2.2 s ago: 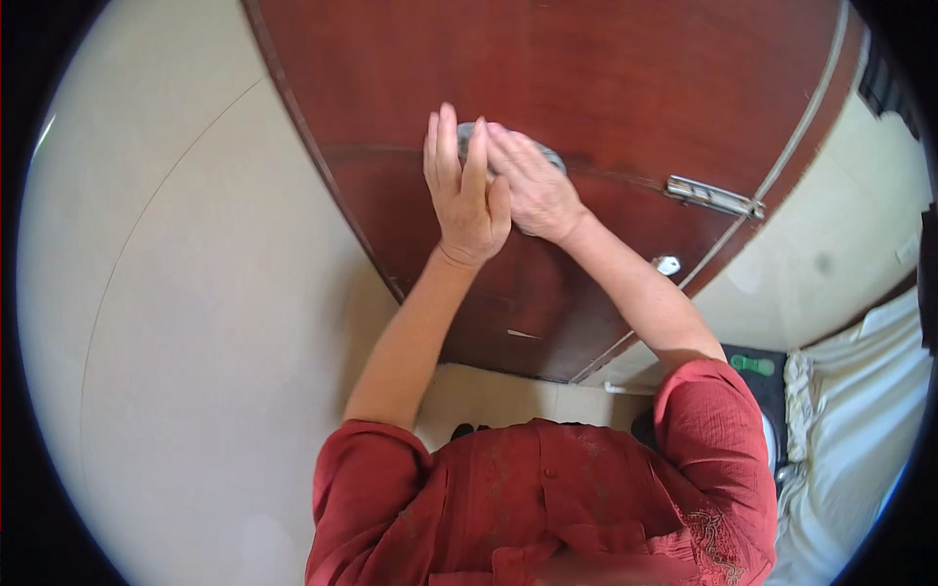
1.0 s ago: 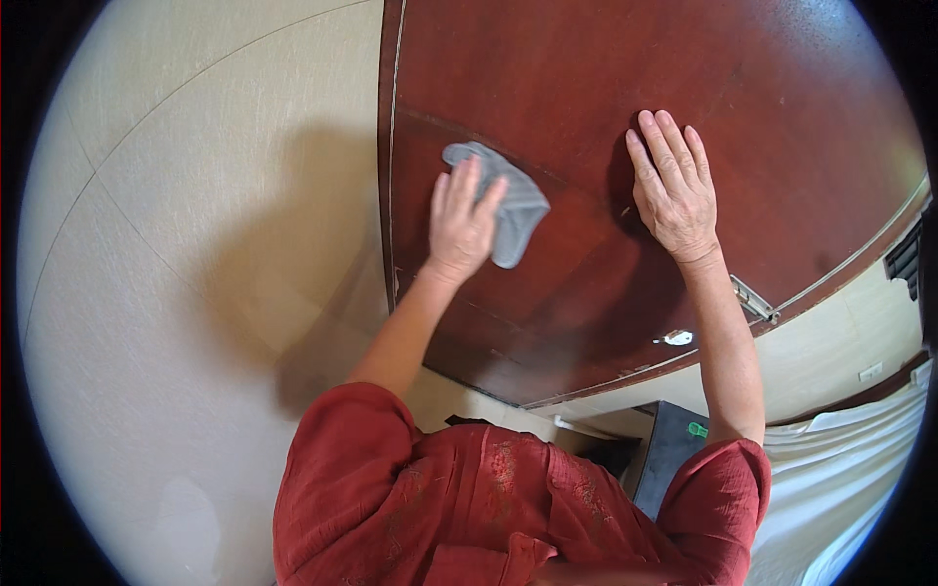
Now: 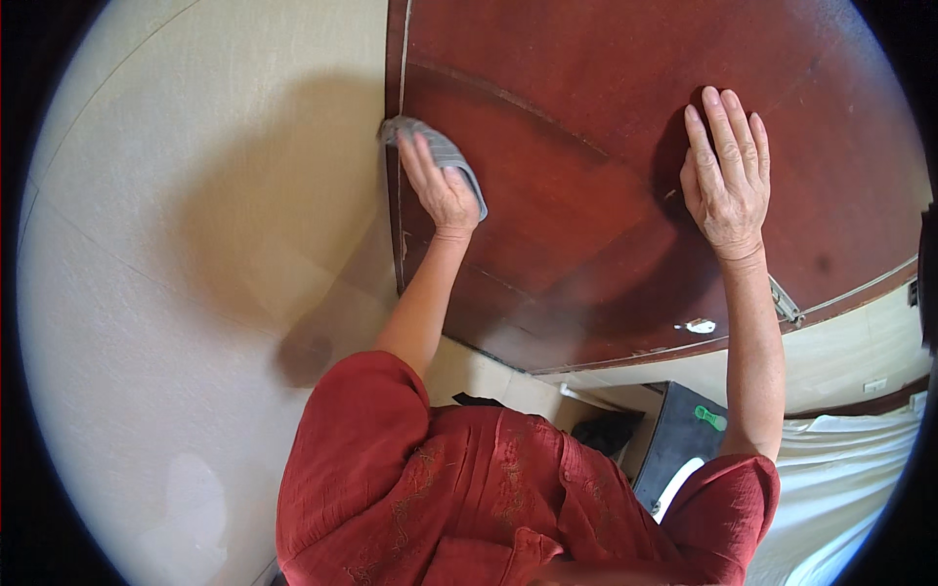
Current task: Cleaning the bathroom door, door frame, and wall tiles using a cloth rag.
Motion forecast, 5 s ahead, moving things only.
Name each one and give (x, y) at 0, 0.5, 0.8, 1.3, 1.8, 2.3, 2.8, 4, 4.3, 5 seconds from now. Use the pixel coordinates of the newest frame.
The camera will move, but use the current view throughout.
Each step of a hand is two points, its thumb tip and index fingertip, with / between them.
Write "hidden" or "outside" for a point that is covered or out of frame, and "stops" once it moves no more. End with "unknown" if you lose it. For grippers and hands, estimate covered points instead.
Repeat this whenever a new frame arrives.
gray cloth rag: (440, 158) (462, 220) (520, 190) (446, 222) (555, 259) (556, 243) (596, 288) (659, 328) (638, 328) (551, 290)
left hand: (448, 164)/(409, 137) (443, 205)/(422, 213) (564, 205)/(504, 175) (436, 205)/(405, 204) (527, 239)/(537, 231) (530, 216)/(568, 232) (543, 246)/(542, 228) (541, 241)/(560, 201) (538, 246)/(558, 210) (488, 220)/(493, 186)
right hand: (705, 148)/(690, 104) (700, 146)/(684, 102) (701, 145)/(685, 102) (704, 148)/(689, 106) (699, 155)/(695, 105) (563, 290)/(562, 262) (604, 306)/(606, 306) (657, 342)/(675, 336) (631, 341)/(651, 336) (558, 305)/(557, 289)

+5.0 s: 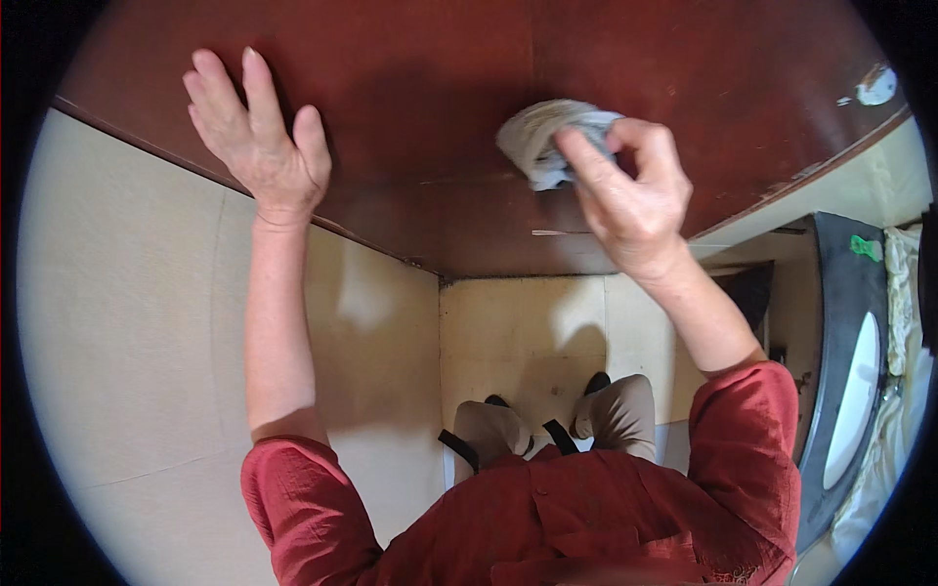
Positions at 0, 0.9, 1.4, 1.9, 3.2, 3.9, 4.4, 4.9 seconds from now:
gray cloth rag: (557, 141) (490, 114) (297, 161) (670, 162) (492, 202) (538, 177) (657, 179) (618, 167)
left hand: (316, 99)/(258, 45) (260, 78)/(243, 7) (250, 97)/(230, 24) unknown
right hand: (593, 165)/(564, 131) (469, 146)/(452, 116) (320, 190)/(307, 171) (649, 173)/(646, 162) (503, 232)/(484, 220) (541, 208)/(534, 196) (637, 186)/(640, 171) (593, 183)/(601, 167)

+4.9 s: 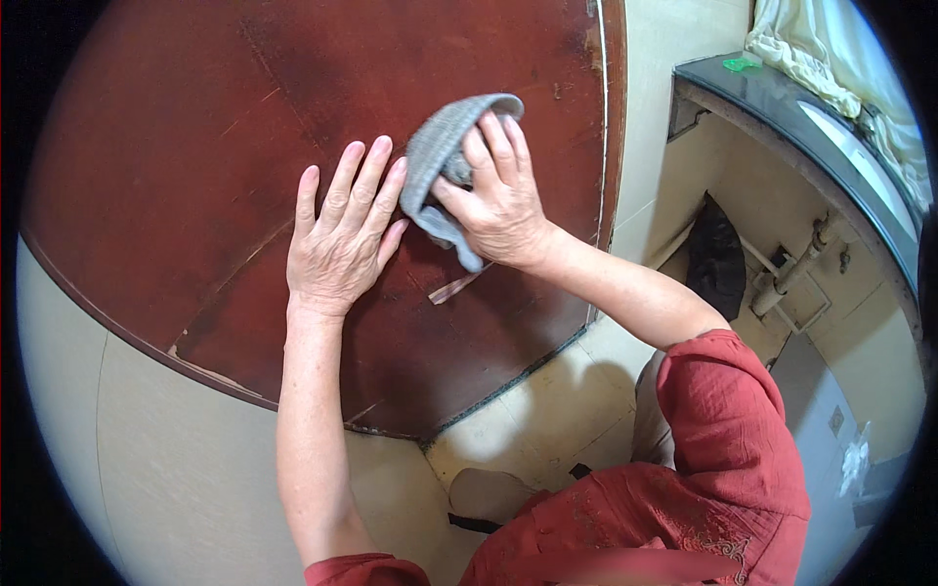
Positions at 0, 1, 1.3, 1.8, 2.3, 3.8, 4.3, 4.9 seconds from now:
gray cloth rag: (451, 164) (473, 249) (371, 336) (389, 336) hidden hidden (481, 357) (460, 381)
right hand: (441, 199)/(435, 176) (464, 280)/(464, 255) (392, 367)/(377, 350) (418, 361)/(399, 350) (344, 415)/(314, 405) (384, 430)/(360, 419) (507, 368)/(482, 365) (460, 373)/(458, 373)

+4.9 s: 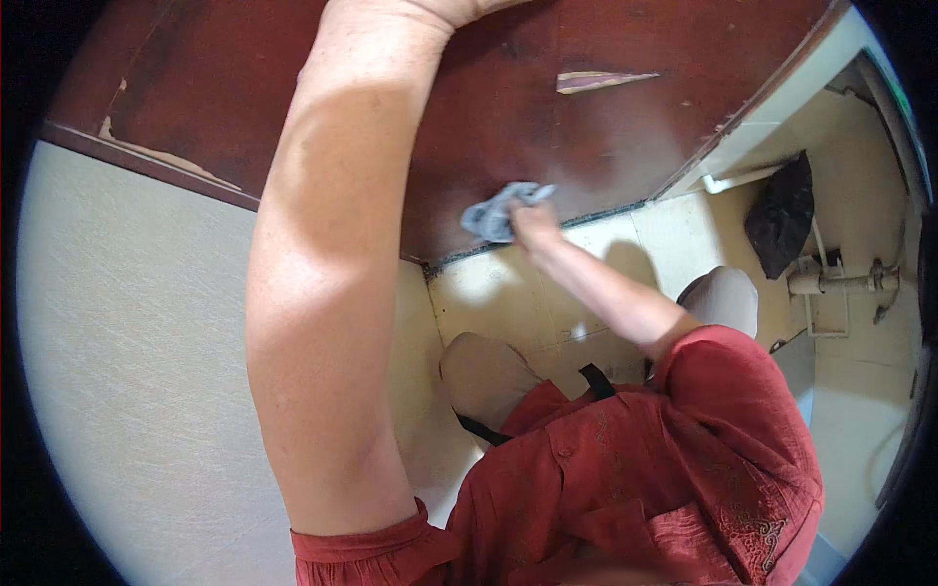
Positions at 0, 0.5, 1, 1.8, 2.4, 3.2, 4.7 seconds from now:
gray cloth rag: (503, 211) (577, 183) (590, 201) (631, 178) (488, 240) (663, 172) outside
left hand: outside (553, 112)/(600, 69) (534, 120)/(576, 93) (533, 120)/(571, 89) (535, 119)/(573, 93) (540, 125)/(573, 94) (504, 397)/(473, 302)
right hand: (505, 201)/(501, 200) (600, 155)/(593, 156) (592, 187)/(592, 180) (645, 164)/(633, 162) (495, 233)/(489, 228) (678, 159)/(667, 153) unknown

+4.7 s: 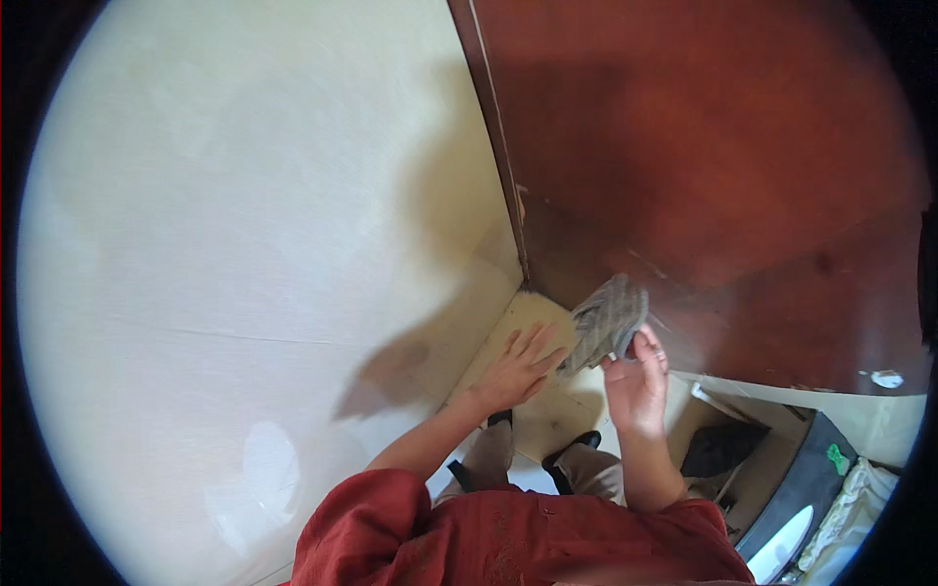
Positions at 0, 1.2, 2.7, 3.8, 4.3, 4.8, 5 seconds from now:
gray cloth rag: (608, 321) (64, 230) hidden (89, 306) (110, 290) hidden hidden
left hand: (541, 378)/(563, 349) (177, 381)/(127, 354) (192, 378)/(99, 371) (148, 338)/(57, 344) (146, 354)/(111, 328) (149, 439)/(94, 485) (163, 440)/(113, 505)
right hand: (647, 341)/(633, 314) (111, 308)/(45, 282) unknown

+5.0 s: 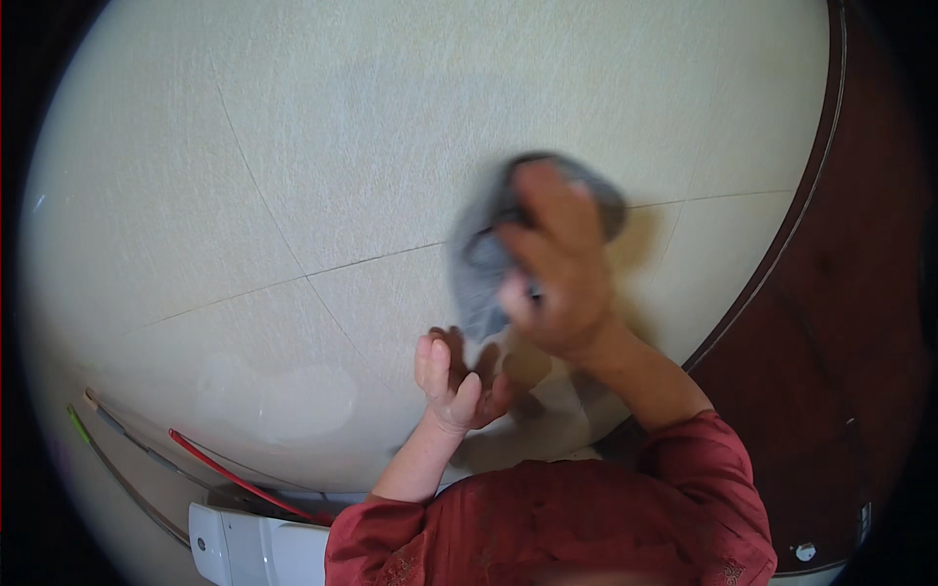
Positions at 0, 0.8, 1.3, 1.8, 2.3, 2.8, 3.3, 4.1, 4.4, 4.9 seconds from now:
gray cloth rag: (516, 234) (710, 256) (659, 307) (647, 290) (423, 300) (356, 323) (343, 333) (237, 325) (237, 411) (248, 335)
left hand: (506, 371)/(477, 375) (461, 376)/(419, 356) (460, 373)/(425, 345) (483, 382)/(445, 350) (488, 420)/(447, 377) (427, 356)/(371, 317) (397, 347)/(362, 318) (279, 324)/(222, 306) (254, 404)/(227, 401) (323, 331)/(262, 306)
right hand: (515, 270)/(504, 234) (675, 258)/(721, 228) (639, 311)/(679, 287) (626, 297)/(665, 267) (399, 345)/(380, 307) (385, 361)/(344, 323) (461, 311)/(430, 279) (485, 313)/(443, 299) (479, 317)/(436, 306) (464, 317)/(425, 307)

